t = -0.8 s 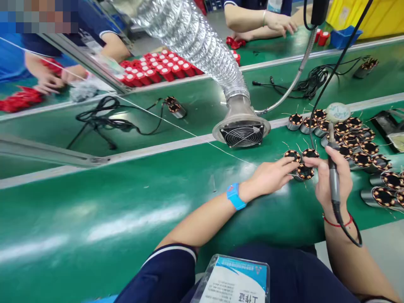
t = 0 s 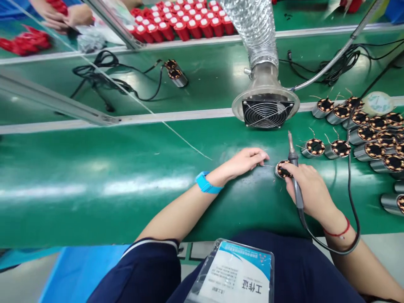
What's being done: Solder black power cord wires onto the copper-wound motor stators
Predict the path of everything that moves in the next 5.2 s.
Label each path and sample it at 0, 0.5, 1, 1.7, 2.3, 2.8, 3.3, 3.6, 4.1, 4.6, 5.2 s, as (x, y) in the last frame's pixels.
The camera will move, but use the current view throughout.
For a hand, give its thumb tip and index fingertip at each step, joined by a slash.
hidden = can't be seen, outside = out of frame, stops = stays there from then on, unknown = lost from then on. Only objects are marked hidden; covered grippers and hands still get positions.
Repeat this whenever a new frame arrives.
soldering iron: (295, 169) (288, 163) (287, 162) (287, 162) (293, 160) (310, 161) (286, 169) (287, 169) (286, 170) stops
copper-wound motor stator: (283, 170) (277, 168) (276, 168) (276, 167) (279, 159) (272, 143) stops
copper-wound motor stator: (313, 149) (313, 149) (313, 149) (313, 149) (313, 149) (300, 154) (275, 173) (276, 175) stops
left hand: (222, 154)/(224, 159) (233, 156)/(231, 164) (228, 163)/(224, 169) (225, 171)/(224, 179) (211, 156)/(215, 162) (219, 167)/(222, 168) (218, 167)/(219, 172) (232, 158)/(233, 167) (234, 167)/(228, 174) (228, 185)/(228, 191) (234, 160)/(223, 162)
right hand: (244, 176)/(237, 165) (233, 176)/(232, 159) (231, 175)/(233, 157) (231, 172)/(235, 155) (239, 168)/(242, 150) (255, 161)/(255, 150) (233, 186)/(233, 167) (231, 183)/(232, 166) stops

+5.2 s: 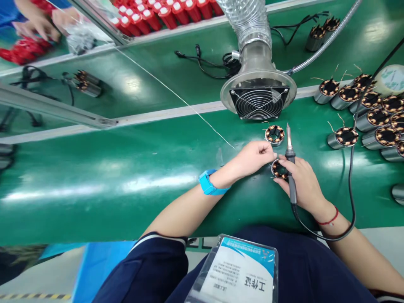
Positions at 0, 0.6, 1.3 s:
soldering iron: (291, 164) (301, 153) outside
copper-wound motor stator: (274, 136) (274, 136) (311, 133)
copper-wound motor stator: (280, 169) (284, 156) (299, 152)
left hand: (233, 153)/(222, 157) (220, 146)/(219, 136) (243, 156)/(238, 129)
right hand: (231, 175)/(231, 160) (237, 162)/(241, 142) (316, 154)/(312, 143)

